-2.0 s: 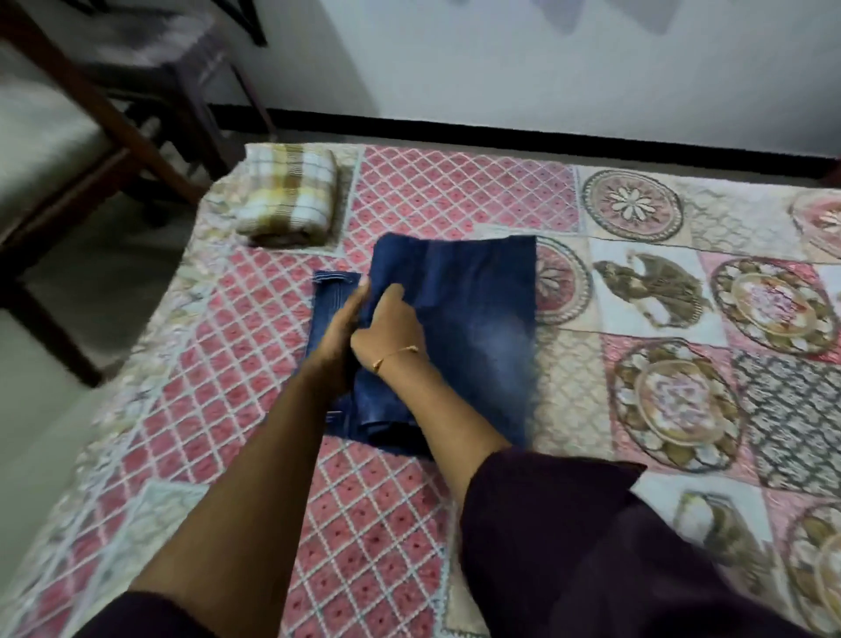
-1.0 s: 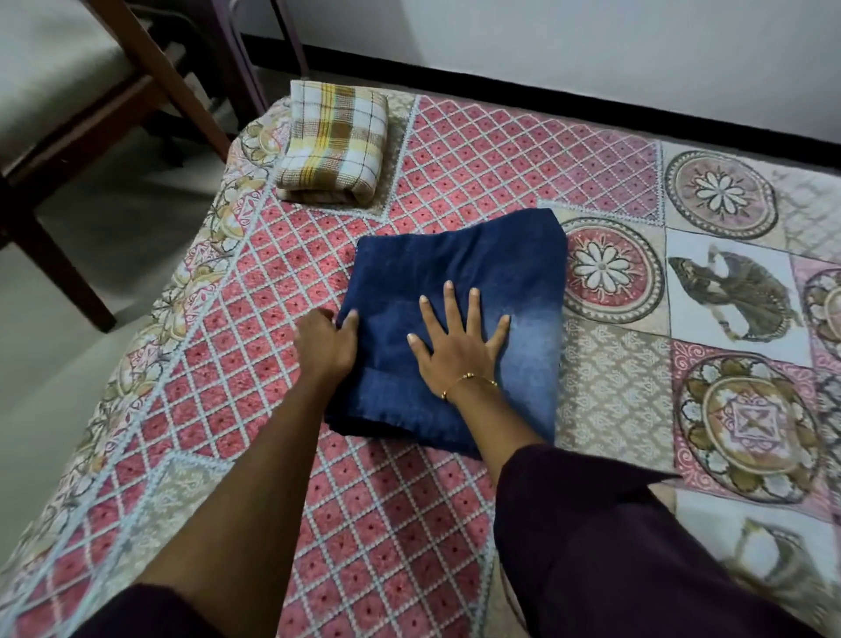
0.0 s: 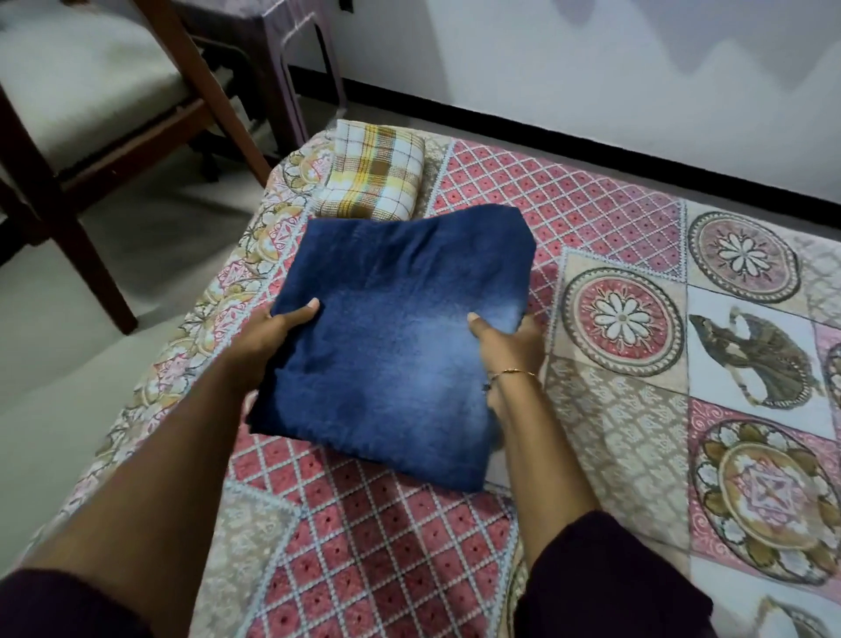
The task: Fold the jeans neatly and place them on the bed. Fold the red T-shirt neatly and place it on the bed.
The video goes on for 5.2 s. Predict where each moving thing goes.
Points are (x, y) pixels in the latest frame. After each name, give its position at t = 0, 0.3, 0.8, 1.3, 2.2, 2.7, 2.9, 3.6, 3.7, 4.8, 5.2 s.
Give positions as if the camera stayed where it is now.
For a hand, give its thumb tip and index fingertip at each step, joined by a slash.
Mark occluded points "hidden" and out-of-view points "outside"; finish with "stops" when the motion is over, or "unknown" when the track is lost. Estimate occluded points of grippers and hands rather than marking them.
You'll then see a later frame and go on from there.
blue denim jeans: (398, 339) (296, 343) (303, 344) (291, 341) stops
left hand: (312, 302)/(310, 306) (207, 312)/(183, 305) (300, 340)/(264, 288) (345, 340)/(320, 290) unknown
right hand: (460, 315)/(480, 313) (369, 319)/(412, 306) (373, 332)/(396, 296) (406, 347)/(424, 301) unknown

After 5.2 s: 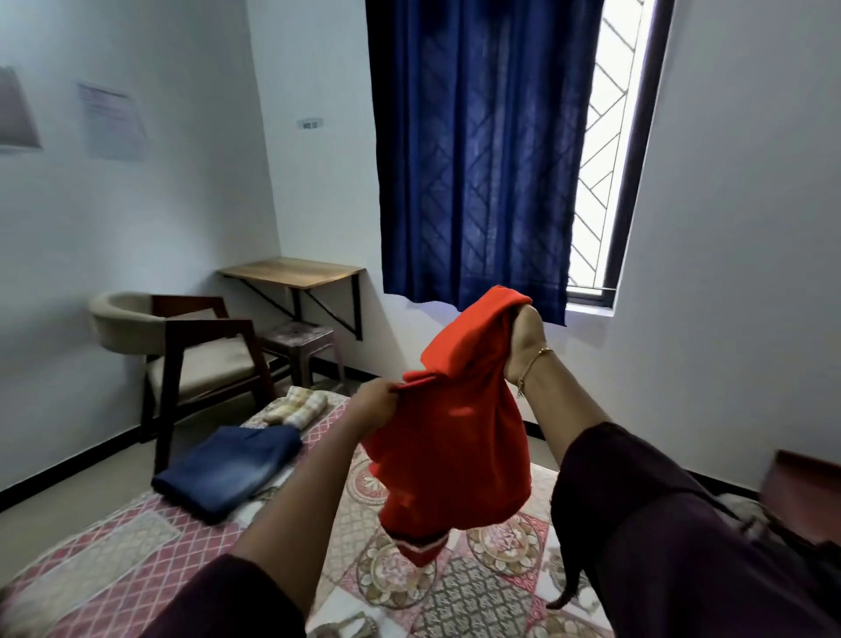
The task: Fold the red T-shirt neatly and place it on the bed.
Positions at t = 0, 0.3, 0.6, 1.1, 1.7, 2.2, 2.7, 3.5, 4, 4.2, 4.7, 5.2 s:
red T-shirt with striped sleeves: (453, 428) (419, 419) (439, 402) (435, 397) (425, 416) (370, 415) (376, 377) (386, 404) (370, 373) (371, 396) (340, 426) (304, 431)
left hand: (388, 392)/(394, 398) (375, 332)/(382, 353) (396, 388)/(404, 359) (394, 307)/(398, 322) (360, 297)/(356, 303) (367, 243)/(379, 257) (362, 238)/(351, 230) (352, 261)/(358, 269) (312, 212)/(318, 222) (300, 230)/(308, 244) (274, 270)/(286, 303) (210, 217)/(213, 257)
right hand: (497, 304)/(475, 306) (494, 296)/(445, 317) (469, 266)/(415, 277) (511, 305)/(494, 304) (523, 332)/(525, 331) (372, 270)/(388, 271) (437, 301)/(423, 298) (464, 298)/(467, 295) (458, 300)/(462, 303) (473, 298)/(475, 303) (436, 301)/(419, 334) (404, 248)/(372, 278)

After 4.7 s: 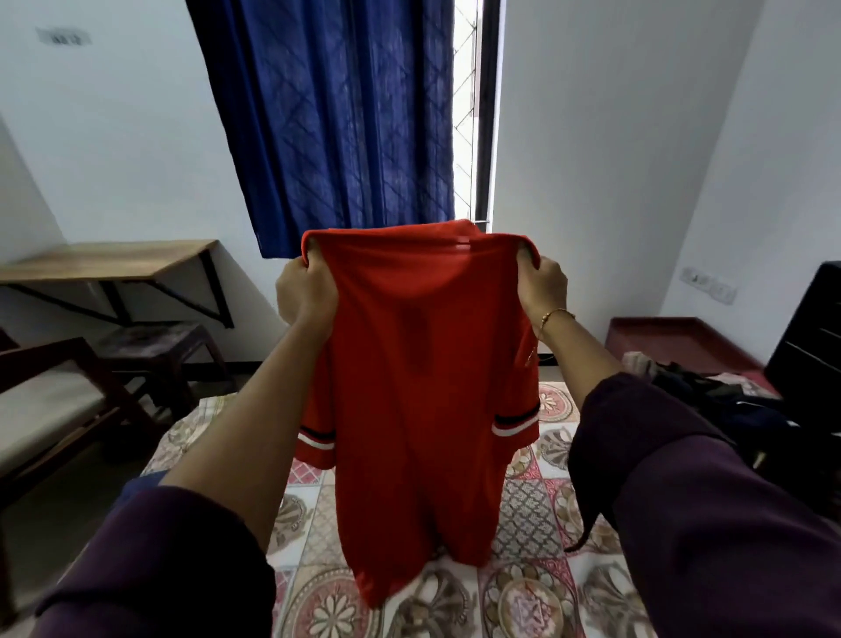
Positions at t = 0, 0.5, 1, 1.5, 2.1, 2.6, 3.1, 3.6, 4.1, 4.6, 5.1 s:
red T-shirt with striped sleeves: (418, 401) (437, 424) (422, 482) (426, 485) (424, 502) (420, 510) (415, 500) (414, 502) (409, 508) (415, 517) (415, 525)
left hand: (303, 237)/(326, 278) (272, 160)/(299, 221) (351, 377)/(351, 386) (367, 403)/(367, 402) (370, 416)/(364, 415) (344, 437)/(333, 437) (312, 440)/(307, 443) (386, 450)/(387, 452) (368, 489)/(367, 482) (389, 521)/(389, 487) (338, 501)/(335, 506)
right hand: (522, 239)/(516, 275) (580, 175)/(549, 214) (483, 378)/(486, 384) (476, 407)/(469, 397) (473, 425)/(468, 409) (467, 441)/(480, 425) (468, 421)/(472, 419) (421, 440)/(424, 445) (414, 461)/(410, 463) (441, 490)/(429, 486) (453, 495)/(447, 489)

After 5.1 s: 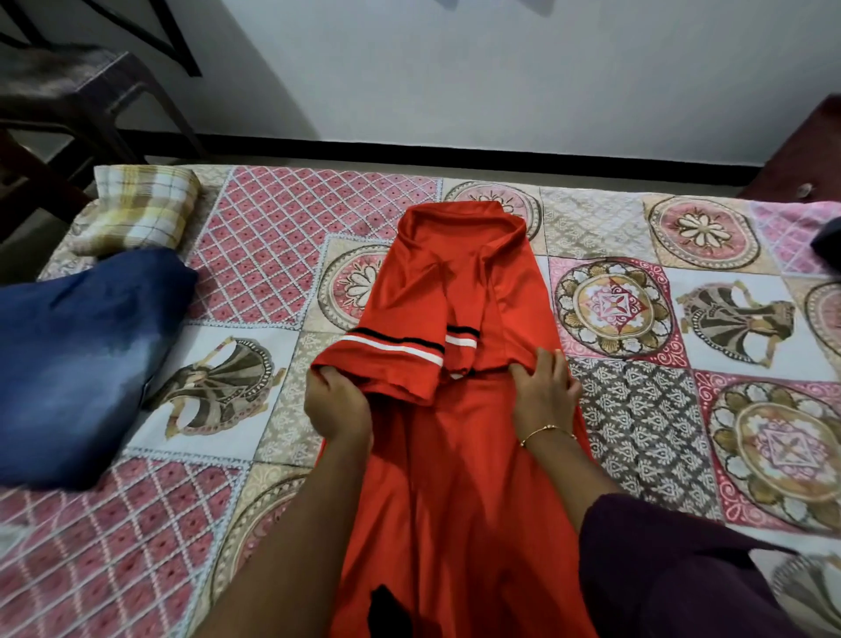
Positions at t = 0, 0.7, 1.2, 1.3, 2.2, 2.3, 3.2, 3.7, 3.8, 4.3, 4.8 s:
red T-shirt with striped sleeves: (453, 421) (473, 410) (457, 385) (455, 383) (453, 383) (454, 390) (459, 497) (458, 561) (460, 578) (451, 629) (453, 636)
left hand: (317, 372)/(316, 374) (497, 369)/(445, 337) (506, 377)/(477, 355) (484, 355)/(473, 354) (396, 319)/(373, 312) (412, 337)/(391, 331) (341, 596)/(302, 603) outside outside outside outside
right hand: (526, 380)/(514, 364) (573, 396)/(568, 395) (528, 298)/(516, 276) (517, 290)/(505, 263) (481, 274)/(508, 251) (480, 295)/(505, 273) (598, 594)/(635, 588) outside outside outside outside

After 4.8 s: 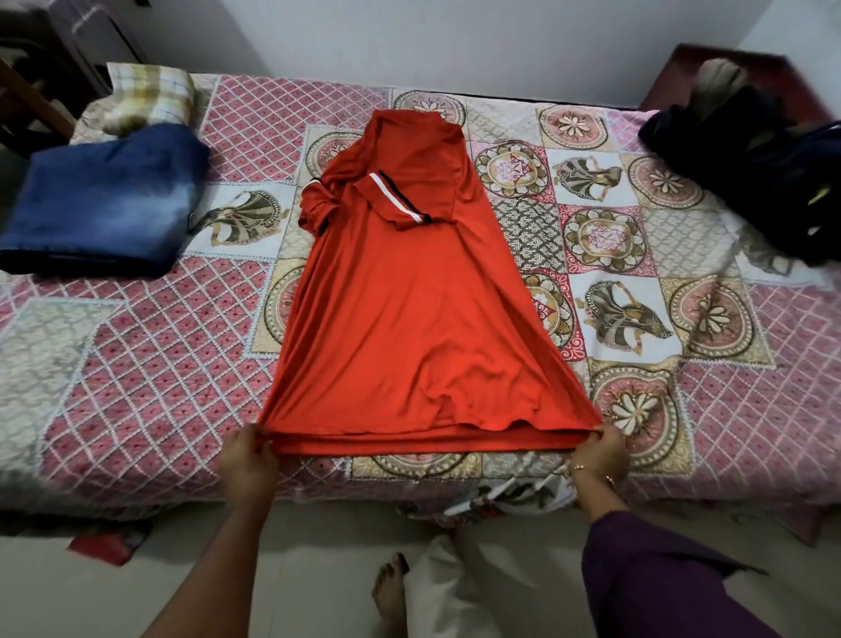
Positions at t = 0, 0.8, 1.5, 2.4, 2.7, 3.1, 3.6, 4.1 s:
red T-shirt with striped sleeves: (414, 296) (415, 299) (417, 300) (417, 253) (406, 234) (411, 227) (403, 236) (410, 244)
left hand: (257, 456)/(257, 445) (267, 431)/(255, 441) (275, 428)/(249, 423) (325, 233)/(296, 231) (271, 197)/(269, 201) (359, 219)/(360, 203) (326, 219)/(326, 196) (343, 239)/(359, 224)
right hand: (607, 445)/(602, 436) (615, 460)/(611, 450) (597, 424)/(601, 413) (376, 255)/(369, 244) (344, 196)/(341, 195) (348, 167)/(343, 187) (408, 161)/(408, 168) (393, 210)/(399, 196)

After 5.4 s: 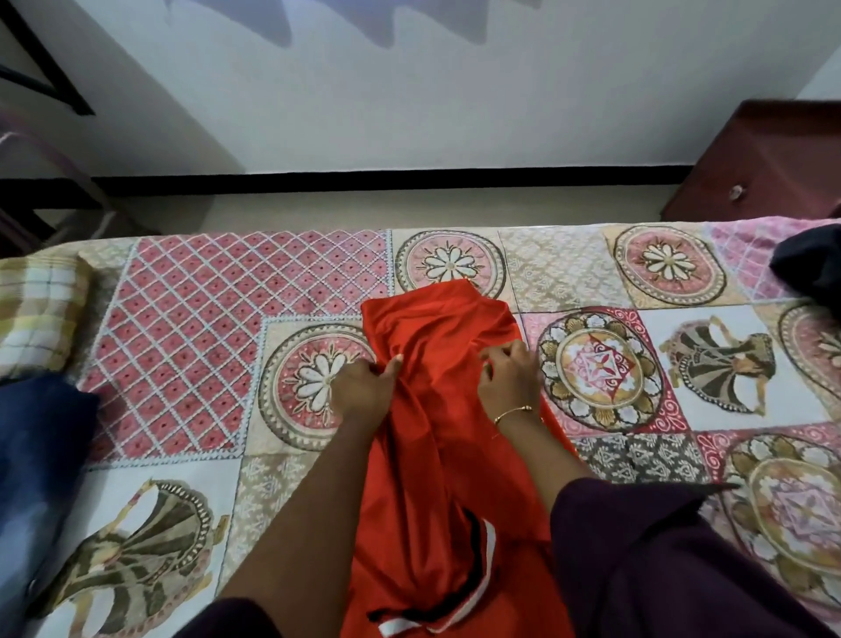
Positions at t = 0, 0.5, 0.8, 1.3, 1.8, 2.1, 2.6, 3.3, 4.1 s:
red T-shirt with striped sleeves: (453, 506) (444, 477) (445, 477) (440, 477) (445, 474) (444, 474) (441, 468) (444, 470) (452, 509)
left hand: (388, 356)/(376, 373) (342, 298)/(339, 289) (341, 294)/(336, 297) (338, 335)/(333, 334) (310, 328)/(303, 328) (353, 314)/(321, 323) (316, 311)/(310, 298) (321, 301)/(316, 296) (302, 455)/(296, 452)
right hand: (490, 359)/(485, 348) (517, 300)/(510, 292) (525, 295)/(540, 297) (532, 329)/(536, 329) (570, 316)/(568, 310) (534, 299)/(555, 306) (557, 300)/(554, 291) (556, 298)/(552, 300) (405, 419)/(410, 427)

